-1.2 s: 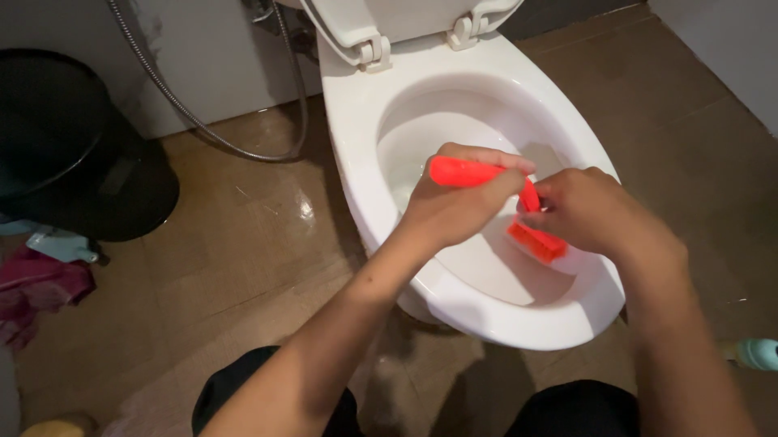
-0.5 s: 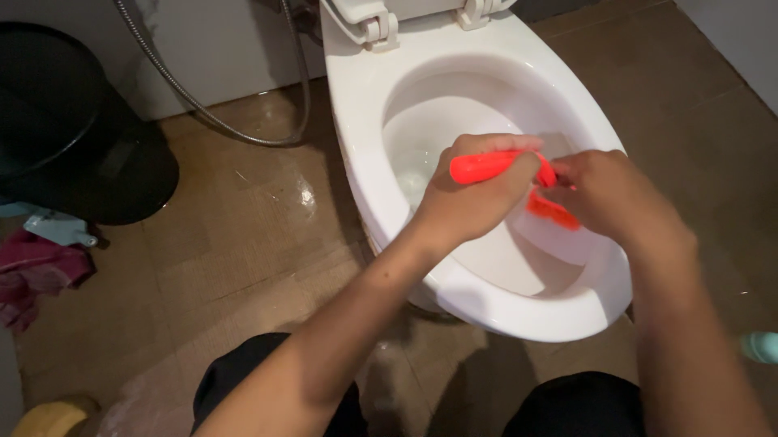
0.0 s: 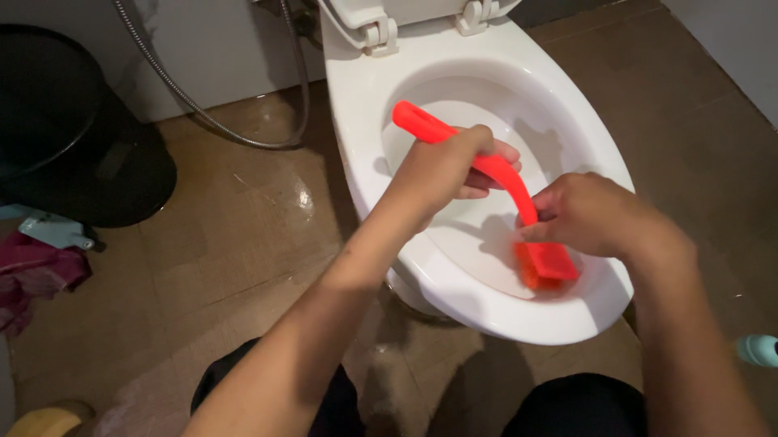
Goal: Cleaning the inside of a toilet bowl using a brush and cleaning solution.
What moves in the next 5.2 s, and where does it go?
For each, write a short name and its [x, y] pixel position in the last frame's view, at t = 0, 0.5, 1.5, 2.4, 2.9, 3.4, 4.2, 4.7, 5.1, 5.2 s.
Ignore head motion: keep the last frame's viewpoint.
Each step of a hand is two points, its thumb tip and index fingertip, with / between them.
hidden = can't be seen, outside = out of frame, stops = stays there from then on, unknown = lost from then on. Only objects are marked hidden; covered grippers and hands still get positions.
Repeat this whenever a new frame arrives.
red toilet brush: [501, 171] [526, 186] [514, 218] [531, 230] [504, 211] [465, 203] [448, 214] [410, 183] [436, 275] [463, 308]
left hand: [485, 138]/[512, 155] [547, 184]/[535, 181] [519, 238]/[505, 220] [550, 253]/[522, 215] [535, 235]/[519, 195] [499, 229]/[511, 194] [455, 230]/[474, 198] [436, 187]/[441, 167] [434, 273]/[460, 267] [460, 302]/[467, 300]
right hand: [522, 236]/[547, 235] [535, 195]/[534, 188] [497, 223]/[508, 229] [482, 246]/[479, 235] [463, 229]/[475, 226] [484, 217]/[494, 219] [451, 256]/[467, 253] [404, 208]/[400, 198] [406, 249]/[395, 233] [415, 253]/[398, 247]

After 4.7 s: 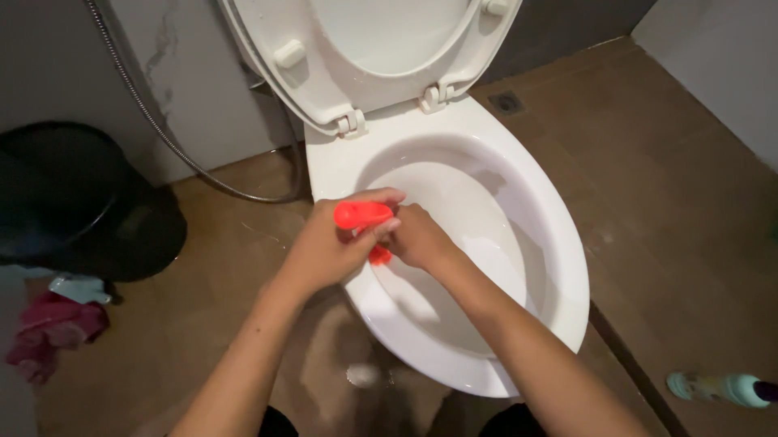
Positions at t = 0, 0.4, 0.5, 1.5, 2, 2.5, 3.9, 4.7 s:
red toilet brush: [377, 218] [410, 302] [437, 332] [400, 230] [393, 235] [479, 262] [411, 258] [463, 229]
left hand: [393, 224]/[397, 205] [403, 303]/[426, 295] [428, 328]/[436, 325] [389, 283]/[416, 272] [395, 271]/[409, 268] [446, 278]/[471, 267] [404, 295]/[417, 263] [446, 247]/[446, 227]
right hand: [378, 239]/[374, 230] [384, 279]/[372, 264] [390, 283]/[375, 278] [381, 191]/[380, 212] [366, 216]/[367, 217] [428, 268]/[413, 255] [426, 313]/[441, 305] [497, 250]/[498, 244]

